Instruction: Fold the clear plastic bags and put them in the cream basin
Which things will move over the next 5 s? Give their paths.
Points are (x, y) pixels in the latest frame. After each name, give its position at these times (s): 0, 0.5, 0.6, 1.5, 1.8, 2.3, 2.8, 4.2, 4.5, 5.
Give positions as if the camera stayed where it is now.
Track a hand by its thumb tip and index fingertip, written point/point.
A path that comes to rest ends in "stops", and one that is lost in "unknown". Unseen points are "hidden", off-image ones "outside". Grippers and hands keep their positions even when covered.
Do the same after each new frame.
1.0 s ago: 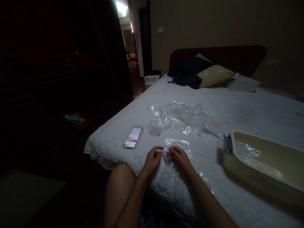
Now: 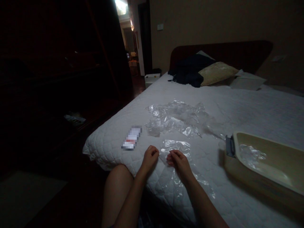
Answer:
clear plastic bag: (179, 170) (177, 170) (176, 170) (176, 172) (177, 171) (186, 173) (183, 171) (189, 173) stops
left hand: (157, 153)/(159, 154) (159, 153)/(160, 154) (159, 153)/(161, 153) (167, 167)/(169, 169) (166, 165)/(169, 167) (172, 168)/(174, 167) (219, 200)/(216, 197) (189, 164)/(189, 161) (186, 160)/(187, 157) (180, 154)/(180, 152)
right hand: (171, 152)/(171, 152) (172, 153)/(171, 151) (173, 154)/(172, 150) (176, 151)/(175, 151) (186, 150)/(183, 151) (226, 176)/(222, 174) (230, 181)/(224, 178) (209, 169)/(203, 170) (210, 171)/(203, 171) (211, 172)/(204, 171)

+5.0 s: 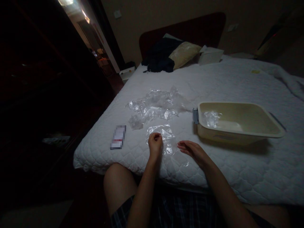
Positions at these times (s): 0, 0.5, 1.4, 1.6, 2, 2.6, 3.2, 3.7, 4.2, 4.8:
left hand: (161, 137)/(161, 135) (149, 137)/(149, 137) (142, 136)/(141, 136) unknown
right hand: (185, 142)/(181, 143) (174, 138)/(171, 140) (176, 129)/(176, 131) (175, 130)/(176, 132) (169, 130)/(170, 131) (170, 132)/(170, 130) (171, 132)/(170, 130) (171, 132)/(170, 130) (171, 133)/(170, 130) (171, 133)/(171, 133)

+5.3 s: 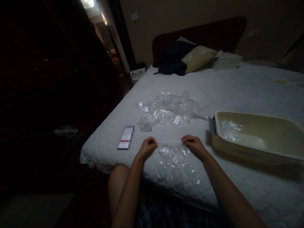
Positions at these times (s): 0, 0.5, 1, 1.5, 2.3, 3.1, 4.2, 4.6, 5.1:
left hand: (155, 146)/(156, 144) (156, 145)/(155, 143) (156, 146)/(155, 142) (159, 145)/(164, 145) (155, 143)/(160, 147) unknown
right hand: (185, 142)/(183, 143) (185, 142)/(182, 143) (187, 142)/(182, 143) (189, 138)/(185, 137) (178, 140)/(178, 140) (187, 144)/(187, 142) (185, 149)/(185, 144) (186, 150)/(185, 145) (188, 149)/(187, 148)

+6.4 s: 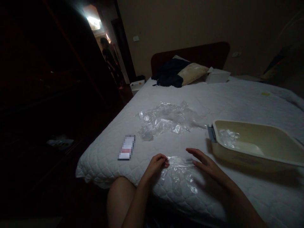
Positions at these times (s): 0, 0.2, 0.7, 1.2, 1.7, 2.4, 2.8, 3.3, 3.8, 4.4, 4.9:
clear plastic bag: (180, 172) (173, 174) (177, 172) (177, 169) (177, 169) (176, 161) (178, 166) (179, 168) (178, 168) (177, 168) (184, 167)
left hand: (167, 160)/(167, 160) (167, 160)/(167, 160) (165, 157)/(165, 160) (157, 156)/(156, 159) (163, 161)/(163, 156) (162, 158)/(162, 156) (161, 162)/(163, 161) (162, 173)/(166, 171) (163, 160)/(170, 156) (151, 161)/(159, 157) (172, 158)/(172, 157)
right hand: (193, 160)/(189, 150) (183, 151)/(176, 148) (193, 156)/(190, 156) (195, 156)/(194, 153) (188, 158)/(188, 157) (187, 149)/(187, 146) (193, 161)/(192, 160) (201, 177)/(195, 174) (196, 159)/(186, 154) (206, 158)/(198, 154) (208, 161)/(203, 158)

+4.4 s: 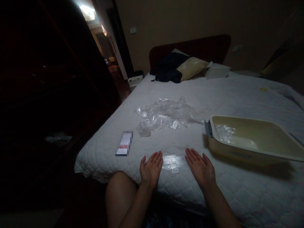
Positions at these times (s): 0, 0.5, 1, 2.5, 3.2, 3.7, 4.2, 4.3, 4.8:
clear plastic bag: (173, 163) (180, 162) (181, 163) (166, 155) (165, 145) (164, 144) (163, 144) (163, 143) (164, 147)
left hand: (147, 156)/(156, 153) (169, 153)/(169, 152) (173, 160)/(174, 158) (161, 157)/(164, 154) (163, 148)/(161, 146) (163, 148)/(161, 147) (162, 153)/(165, 149) stops
right hand: (202, 153)/(194, 149) (204, 156)/(199, 153) (206, 157)/(201, 155) (173, 157)/(168, 154) (172, 148)/(173, 145) (171, 148)/(172, 148) (172, 150)/(170, 148) (172, 151)/(170, 146) (171, 153)/(168, 149)

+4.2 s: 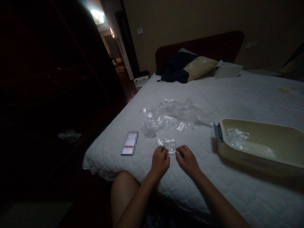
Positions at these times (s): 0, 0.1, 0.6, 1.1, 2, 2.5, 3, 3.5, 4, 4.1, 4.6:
clear plastic bag: (168, 146) (169, 146) (169, 149) (175, 151) (183, 161) (185, 165) (186, 166) (184, 164) (220, 154) (237, 148) (272, 133)
left hand: (167, 156)/(170, 152) (167, 155)/(170, 151) (168, 155)/(170, 152) (165, 154)/(164, 151) (175, 158)/(176, 156) (176, 157)/(177, 158) (183, 164)/(179, 161) (182, 163)/(178, 160) (183, 160)/(180, 159) (186, 158)/(183, 158) (230, 153)/(237, 147)
right hand: (177, 153)/(176, 151) (177, 154)/(176, 149) (177, 157)/(173, 152) (184, 148)/(182, 148) (186, 153)/(185, 151) (188, 156)/(186, 153) (191, 157)/(188, 151) (185, 163)/(185, 161) (222, 154)/(222, 154) (241, 151)/(238, 150) (275, 135)/(266, 134)

